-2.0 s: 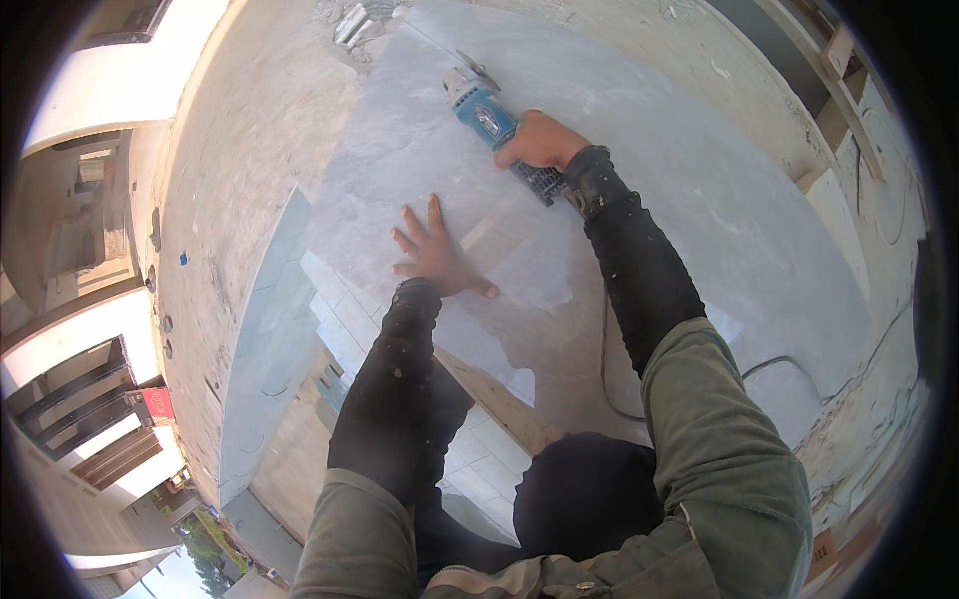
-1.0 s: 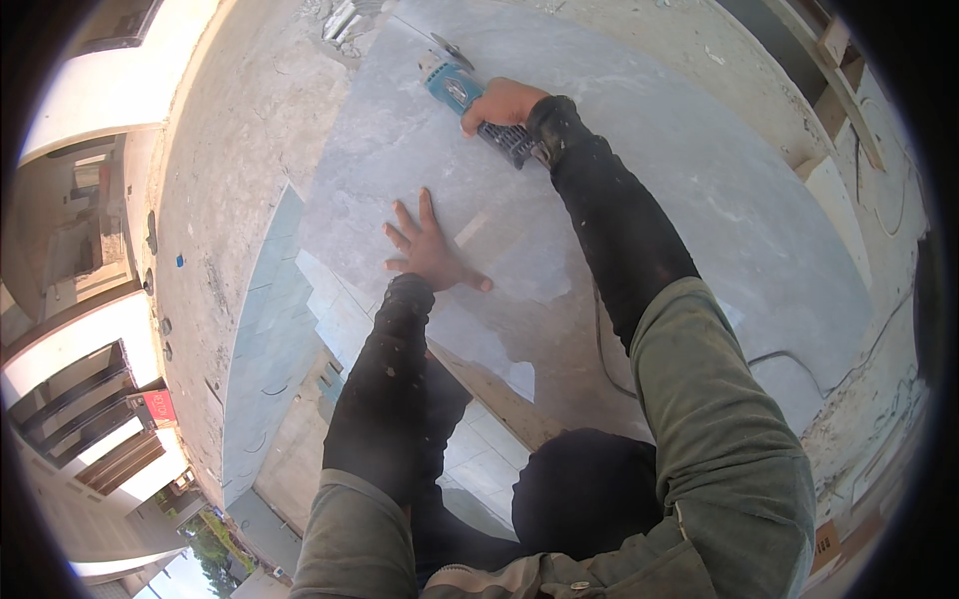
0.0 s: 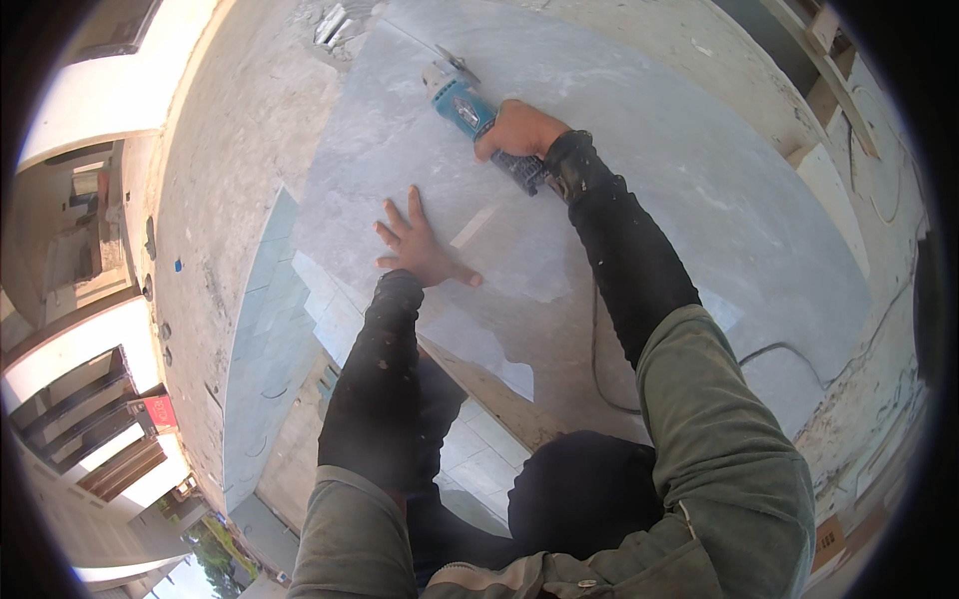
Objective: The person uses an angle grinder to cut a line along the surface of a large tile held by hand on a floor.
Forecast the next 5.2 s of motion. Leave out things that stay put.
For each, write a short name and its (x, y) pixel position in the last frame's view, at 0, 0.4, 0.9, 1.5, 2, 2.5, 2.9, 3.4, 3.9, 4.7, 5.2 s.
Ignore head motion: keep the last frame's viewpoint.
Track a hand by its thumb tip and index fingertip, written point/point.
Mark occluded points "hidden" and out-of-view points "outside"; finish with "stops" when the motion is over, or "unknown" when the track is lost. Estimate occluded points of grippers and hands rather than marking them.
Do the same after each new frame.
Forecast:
teal corded angle grinder: (477, 118) (487, 127) (489, 131) (464, 106) (471, 113) (494, 135) (505, 150) (522, 166) (494, 135) (478, 119) (476, 118)
right hand: (479, 157)/(498, 140) (488, 163)/(508, 147) (496, 171)/(510, 148) (467, 141)/(484, 132) (475, 151)/(491, 142) (497, 174)/(512, 160) (512, 191)/(527, 167) (525, 206)/(533, 180) (496, 174)/(508, 157) (483, 157)/(499, 146) (480, 155)/(498, 147)

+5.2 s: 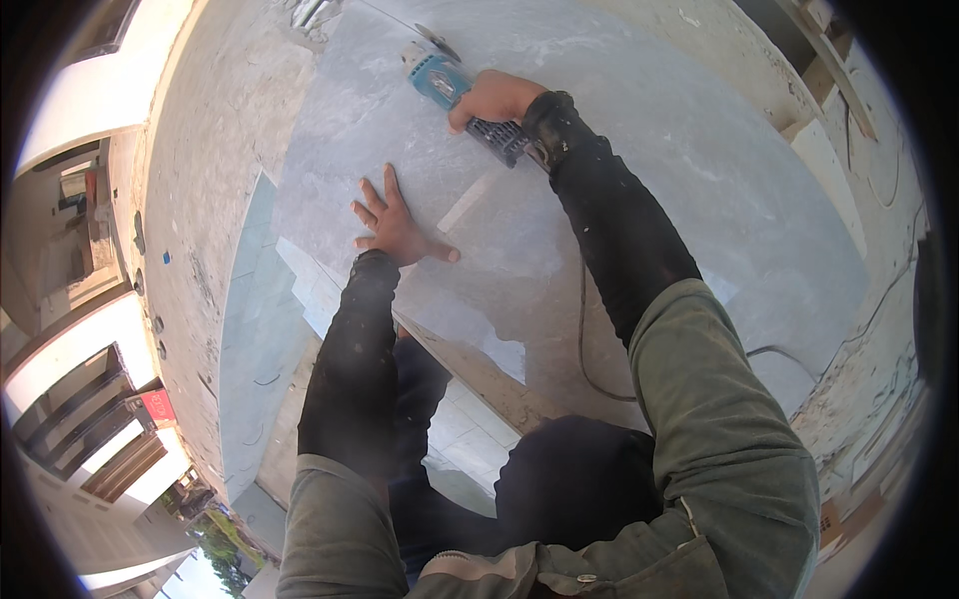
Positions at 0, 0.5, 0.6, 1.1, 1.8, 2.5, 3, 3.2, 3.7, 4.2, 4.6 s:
teal corded angle grinder: (451, 91) (468, 106) (473, 110) (495, 130) (513, 150) (482, 122) (468, 101) (467, 99) (481, 109) (506, 139) (521, 156)
left hand: (453, 260)/(386, 169) (454, 259)/(388, 169) (454, 258)/(388, 172) (466, 261)/(397, 205) (500, 303)/(422, 231) stops
right hand: (455, 128)/(475, 120) (472, 146)/(486, 131) (477, 152)/(487, 136) (497, 172)/(507, 156) (518, 195)/(532, 177) (487, 163)/(500, 144) (469, 140)/(485, 129) (469, 138)/(484, 124) (482, 147)/(500, 136) (507, 180)/(524, 165) (523, 201)/(535, 181)

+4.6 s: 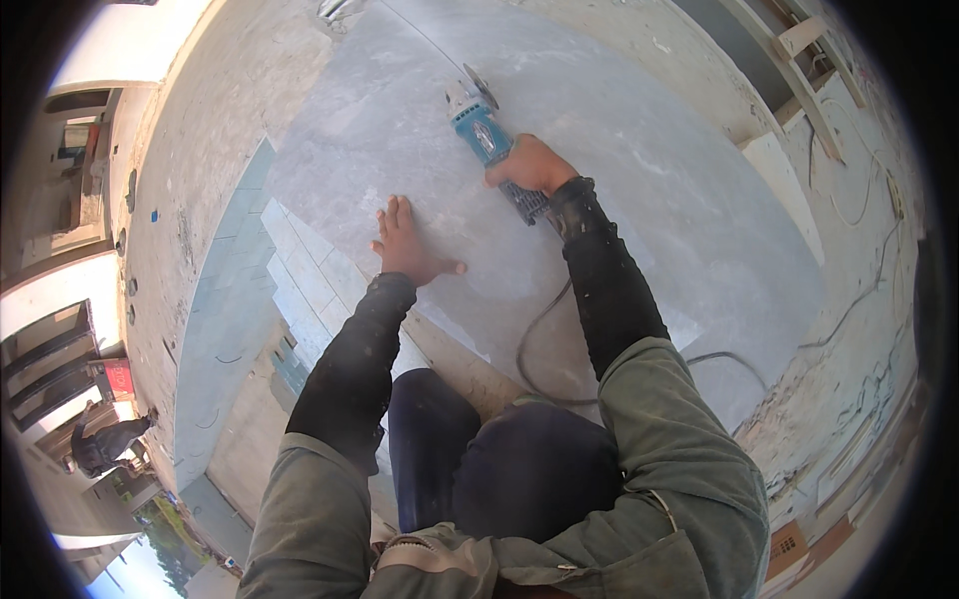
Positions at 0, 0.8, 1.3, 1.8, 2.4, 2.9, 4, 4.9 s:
teal corded angle grinder: (491, 145) (474, 126) (463, 109) (464, 113) (489, 142) (505, 167) (488, 139) (477, 124)
right hand: (488, 181)/(502, 170) (471, 163)/(485, 152) (461, 142)/(478, 136) (461, 146)/(479, 140) (488, 180)/(501, 168) (502, 205)/(521, 191) (484, 176)/(496, 164) (476, 158)/(492, 153)

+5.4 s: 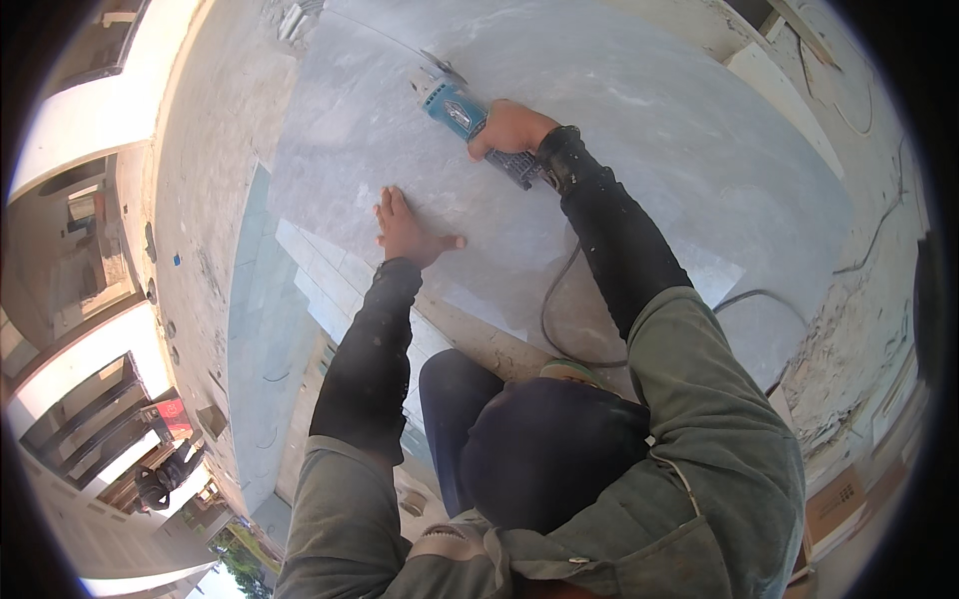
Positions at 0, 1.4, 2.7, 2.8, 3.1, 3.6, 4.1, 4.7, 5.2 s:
teal corded angle grinder: (469, 120) (494, 142) (460, 111) (461, 113) (478, 128) (508, 157) (526, 177) (496, 147) (476, 127)
left hand: (460, 244)/(390, 188) (508, 292)/(442, 227) unknown
right hand: (472, 155)/(484, 142) (500, 180)/(511, 164) (465, 146)/(480, 137) (466, 148)/(481, 139) (484, 165)/(495, 151) (515, 198)/(528, 180) (532, 217)/(538, 196) (505, 185)/(515, 171) (483, 165)/(494, 151)

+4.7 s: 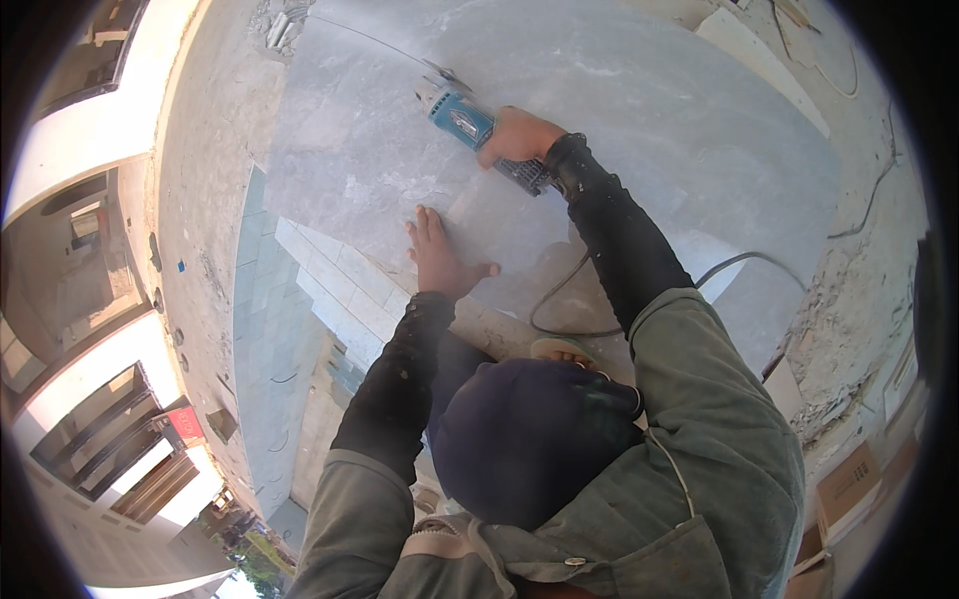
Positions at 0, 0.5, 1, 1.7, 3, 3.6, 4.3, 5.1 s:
teal corded angle grinder: (475, 129) (455, 112) (451, 108) (457, 114) (469, 125) (479, 130) (483, 134) (491, 138)
right hand: (485, 164)/(496, 151) (463, 147)/(474, 133) (458, 141)/(473, 129) (465, 147)/(478, 136) (477, 158)/(492, 147) (486, 166)/(498, 153) (492, 171)/(503, 157) (497, 174)/(511, 162)

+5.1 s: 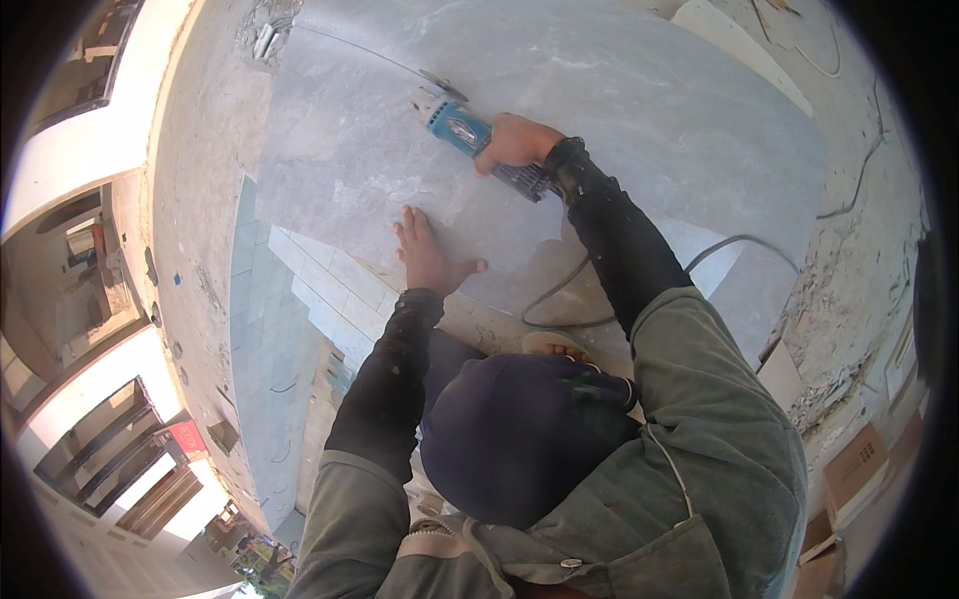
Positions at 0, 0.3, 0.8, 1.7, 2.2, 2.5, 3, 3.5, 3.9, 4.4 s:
teal corded angle grinder: (474, 136) (483, 145) (498, 159) (486, 146) (478, 141) (498, 156) (520, 175) (509, 167) (500, 150) (495, 127)
right hand: (480, 171)/(494, 159) (492, 182)/(502, 168) (507, 196)/(514, 178) (496, 183)/(507, 168) (489, 177)/(500, 163) (507, 194)/(516, 179) (531, 214)/(539, 195) (521, 205)/(529, 188) (511, 187)/(516, 170) (506, 170)/(512, 136)

